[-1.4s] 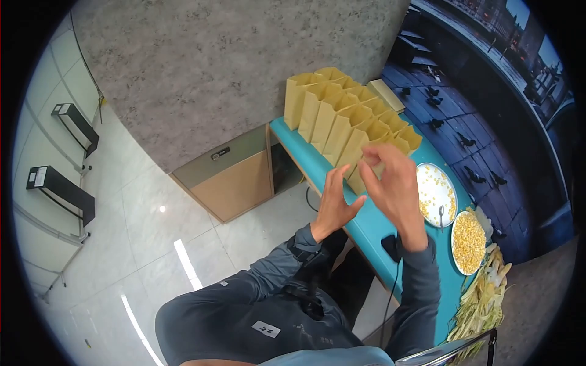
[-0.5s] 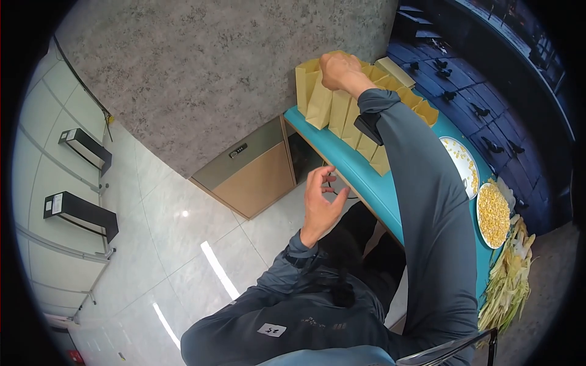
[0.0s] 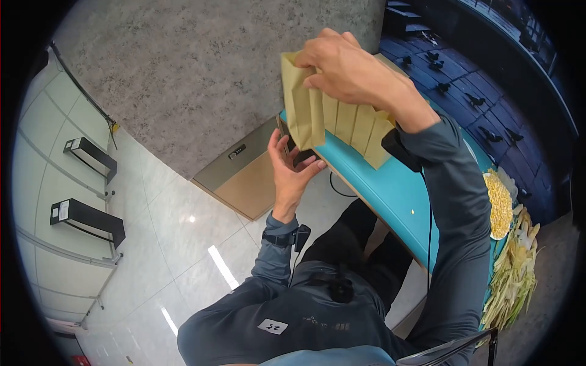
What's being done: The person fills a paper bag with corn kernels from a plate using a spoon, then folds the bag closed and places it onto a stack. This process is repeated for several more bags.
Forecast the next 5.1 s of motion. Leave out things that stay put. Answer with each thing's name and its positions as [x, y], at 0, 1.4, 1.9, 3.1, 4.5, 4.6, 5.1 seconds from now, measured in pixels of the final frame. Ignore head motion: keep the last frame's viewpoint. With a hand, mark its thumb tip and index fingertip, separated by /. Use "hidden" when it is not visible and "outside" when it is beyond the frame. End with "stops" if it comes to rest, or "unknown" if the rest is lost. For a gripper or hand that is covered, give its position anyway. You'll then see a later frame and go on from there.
brown paper bag: [303, 102] [446, 181] [463, 168] [471, 166] stops
left hand: [324, 160]/[282, 131] [419, 212]/[410, 171] [436, 184]/[440, 152] [440, 175]/[451, 143] [443, 167]/[455, 137] stops
right hand: [311, 81]/[299, 66] [421, 195]/[436, 183] [439, 180]/[446, 174] [448, 181]/[449, 169] stops

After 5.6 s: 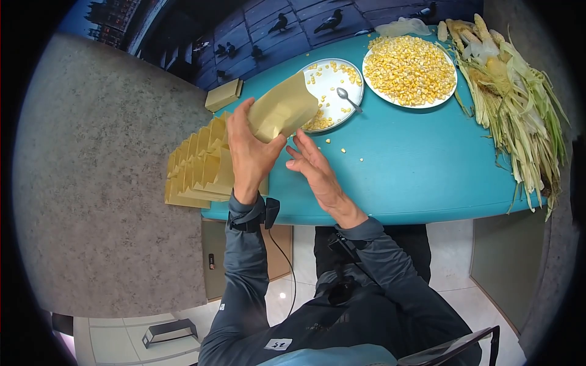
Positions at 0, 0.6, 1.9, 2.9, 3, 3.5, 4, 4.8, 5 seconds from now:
brown paper bag: [282, 109] [281, 103] [273, 86] [273, 87] [272, 92] [271, 93] [272, 94] [264, 120] [269, 139]
left hand: [280, 133]/[252, 101] [276, 121]/[254, 89] [270, 104]/[243, 66] [273, 107]/[244, 68] [270, 108]/[241, 70] [272, 108]/[242, 69] [276, 111]/[243, 73] [280, 145]/[238, 139] [292, 168]/[249, 163]

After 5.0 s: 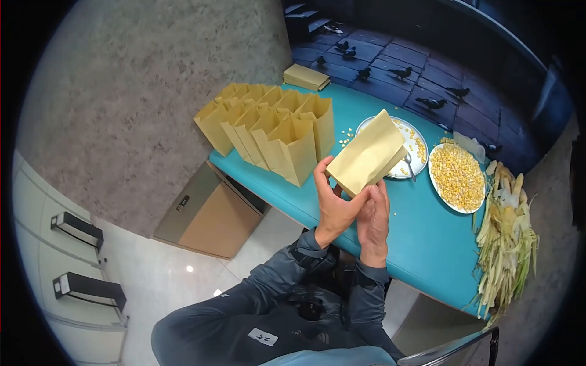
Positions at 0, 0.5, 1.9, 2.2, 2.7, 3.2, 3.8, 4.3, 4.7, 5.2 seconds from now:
brown paper bag: [368, 154] [360, 179] [336, 190] [352, 185] [400, 211] [430, 238] [445, 240] [452, 247] stops
brown paper bag: [213, 129] [213, 129] [213, 129] [213, 129] [213, 129] [213, 129] [213, 129] [213, 129] [211, 135] [181, 165]
left hand: [369, 187]/[332, 156] [340, 209]/[334, 184] [319, 228]/[310, 198] [333, 220]/[326, 192] [375, 223]/[374, 203] [402, 257]/[412, 247] [365, 228]/[367, 214] [287, 214]/[278, 205] [230, 216]/[221, 210] [213, 206]/[205, 191]
right hand: [373, 186]/[371, 167] [360, 206]/[374, 185] [339, 209]/[350, 192] [348, 210]/[366, 188] [396, 219]/[415, 209] [429, 248]/[452, 239] [431, 247]/[448, 242] [263, 199]/[268, 165] [201, 128]/[204, 120] [175, 147]/[179, 137]

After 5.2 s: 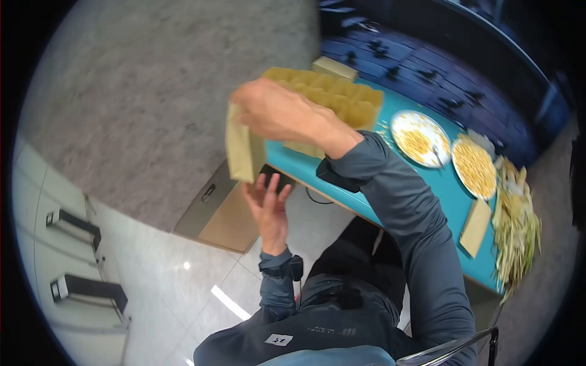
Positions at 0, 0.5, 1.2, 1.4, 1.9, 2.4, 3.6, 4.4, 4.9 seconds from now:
brown paper bag: [244, 142] [388, 173] [421, 135] [424, 134] [420, 132] [422, 129] [427, 128] [433, 123] [437, 119]
left hand: [271, 190]/[254, 175] [389, 224]/[370, 179] [417, 154]/[399, 122] [419, 151]/[402, 119] [420, 144]/[401, 114] [421, 137]/[409, 108] [435, 132]/[417, 101] unknown
right hand: [245, 119]/[247, 109] [425, 157]/[424, 148] [428, 155]/[425, 143] [433, 158]/[431, 143] [434, 158]/[429, 147] [431, 158]/[423, 151] stops

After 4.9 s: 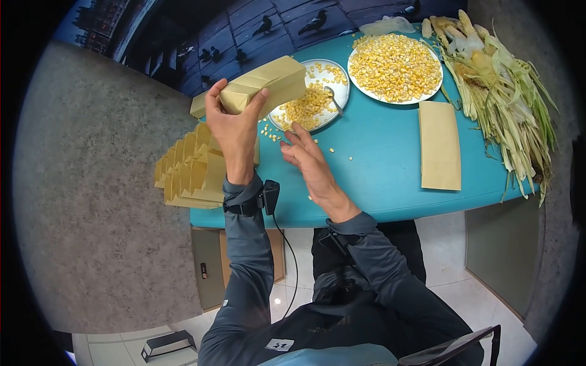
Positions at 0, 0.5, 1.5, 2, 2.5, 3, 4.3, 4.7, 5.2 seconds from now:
brown paper bag: [265, 87] [264, 89] [262, 94] [260, 90] [258, 97] [252, 100] [252, 171] [243, 169] [228, 180]
right hand: [286, 145]/[293, 126] [289, 144]/[294, 126] [289, 144]/[295, 127] [289, 144]/[293, 127] [289, 145]/[294, 127] [290, 147]/[294, 129] [293, 166]/[299, 149] [294, 170]/[299, 150] [279, 196]/[290, 149]

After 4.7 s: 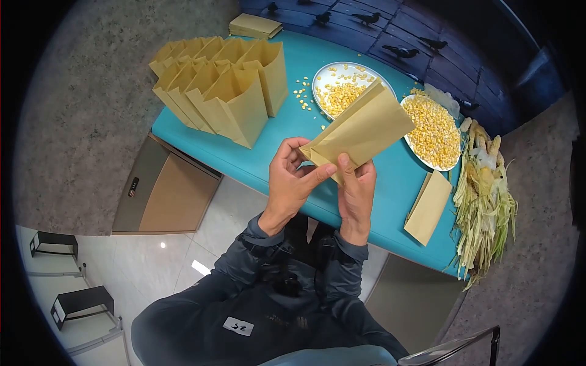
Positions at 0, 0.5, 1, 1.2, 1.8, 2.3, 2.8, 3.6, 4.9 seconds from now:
brown paper bag: [358, 133] [320, 125] [313, 132] [315, 131] [441, 204] [432, 209] [437, 214] stops
brown paper bag: [173, 101] [173, 101] [173, 101] [173, 101] [173, 101] [173, 101] [173, 101] [157, 112] [323, 107]
left hand: [334, 167]/[314, 142] [314, 154]/[303, 150] [315, 154]/[310, 145] [311, 157]/[309, 151] [413, 231]/[429, 205] [406, 238]/[417, 216] [375, 223]/[375, 185] [182, 162]/[159, 153] [313, 140]/[279, 97]
right hand: [342, 154]/[346, 139] [317, 168]/[340, 132] [333, 159]/[330, 157] [338, 159]/[336, 157] [442, 218]/[449, 215] [424, 221]/[438, 205] [413, 199]/[428, 168] [155, 86]/[156, 79] [332, 135]/[333, 116]

